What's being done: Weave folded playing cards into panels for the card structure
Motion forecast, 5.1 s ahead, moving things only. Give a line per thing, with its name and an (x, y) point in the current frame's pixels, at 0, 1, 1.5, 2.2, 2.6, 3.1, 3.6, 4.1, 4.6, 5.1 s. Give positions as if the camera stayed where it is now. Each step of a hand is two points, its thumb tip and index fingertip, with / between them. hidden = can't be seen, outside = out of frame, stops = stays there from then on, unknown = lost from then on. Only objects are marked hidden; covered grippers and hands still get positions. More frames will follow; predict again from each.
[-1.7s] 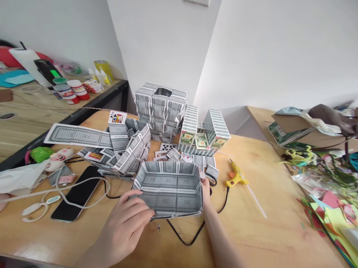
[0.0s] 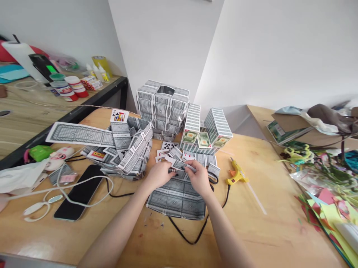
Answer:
left hand: (175, 173)/(173, 171) (175, 174)/(173, 170) (175, 174)/(173, 170) (174, 174)/(173, 167) (175, 174)/(176, 167) (174, 174)/(174, 164) stops
right hand: (186, 168)/(184, 165) (187, 168)/(186, 166) (186, 168)/(185, 166) (185, 168)/(185, 167) (186, 170)/(183, 170) (194, 173)/(189, 174) (187, 171)/(184, 170) (183, 172)/(181, 171) (184, 168)/(180, 168) (185, 168)/(181, 170)

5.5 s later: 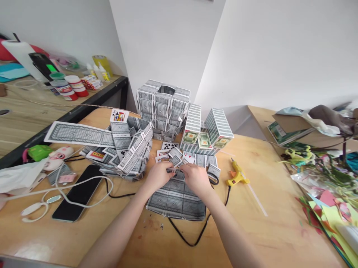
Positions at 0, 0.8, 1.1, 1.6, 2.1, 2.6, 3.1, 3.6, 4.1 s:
right hand: (185, 170)/(180, 171) (192, 176)/(187, 171) (192, 175)/(188, 174) (194, 174)/(189, 175) (192, 177)/(188, 178) (191, 177)/(187, 178) (189, 176)/(187, 178) (188, 176)/(187, 179) (192, 173)/(189, 172)

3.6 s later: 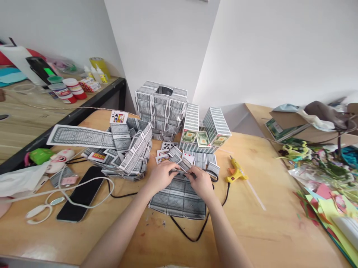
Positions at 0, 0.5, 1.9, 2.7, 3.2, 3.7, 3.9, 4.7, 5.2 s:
shallow woven playing-card tray: (178, 197) (177, 197) (162, 206) (167, 203) stops
folded gray-backed playing card: (181, 173) (182, 171) (181, 161) (186, 177) (186, 177) (185, 178) (185, 179) (182, 177) (181, 177)
left hand: (177, 173)/(179, 171) (173, 171)/(175, 171) (162, 179)/(166, 179) (175, 175)/(179, 177) (175, 175)/(177, 177) unknown
right hand: (188, 174)/(187, 177) (192, 171)/(189, 170) (177, 159)/(180, 156) (194, 176)/(190, 173) (194, 177)/(190, 175) (194, 178)/(190, 176) (193, 178)/(189, 175) (187, 178)/(182, 176) (186, 178)/(182, 176)

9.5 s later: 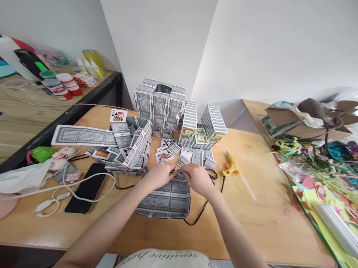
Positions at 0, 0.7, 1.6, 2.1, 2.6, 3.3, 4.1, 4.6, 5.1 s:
shallow woven playing-card tray: (165, 196) (165, 196) (176, 184) (183, 173) (179, 174) (176, 176) (170, 155) stops
folded gray-backed playing card: (180, 173) (179, 173) (197, 158) (202, 170) (208, 166) (203, 175) (191, 169) (187, 170) (186, 170)
left hand: (174, 174)/(173, 174) (175, 174)/(175, 171) (166, 168)/(165, 170) (159, 171)/(171, 166) (179, 175)/(174, 179) (178, 193)/(175, 196) (177, 171)/(179, 171) stops
right hand: (184, 171)/(180, 172) (185, 173)/(183, 176) (196, 161)/(195, 164) (201, 171)/(199, 171) (207, 167)/(205, 166) (204, 177)/(200, 177) (199, 171)/(194, 169) (195, 170)/(189, 171) (191, 171)/(186, 172)

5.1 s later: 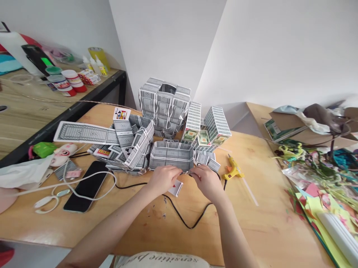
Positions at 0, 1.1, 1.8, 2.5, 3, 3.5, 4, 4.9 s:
folded gray-backed playing card: (187, 172) (181, 171) (181, 171) (180, 172) (180, 173) (186, 172) (185, 173) (179, 172)
left hand: (178, 174)/(182, 175) (177, 174)/(174, 177) (177, 174)/(173, 178) (178, 174)/(173, 178) (178, 175)/(175, 177) (180, 173)/(174, 176) (180, 174)/(177, 176) (176, 173)/(171, 176)
right hand: (193, 173)/(188, 174) (185, 173)/(184, 175) (184, 173)/(185, 177) (184, 173)/(184, 177) (183, 174)/(185, 179) (194, 173)/(189, 172) (192, 175)/(187, 175) (187, 177)/(181, 172)

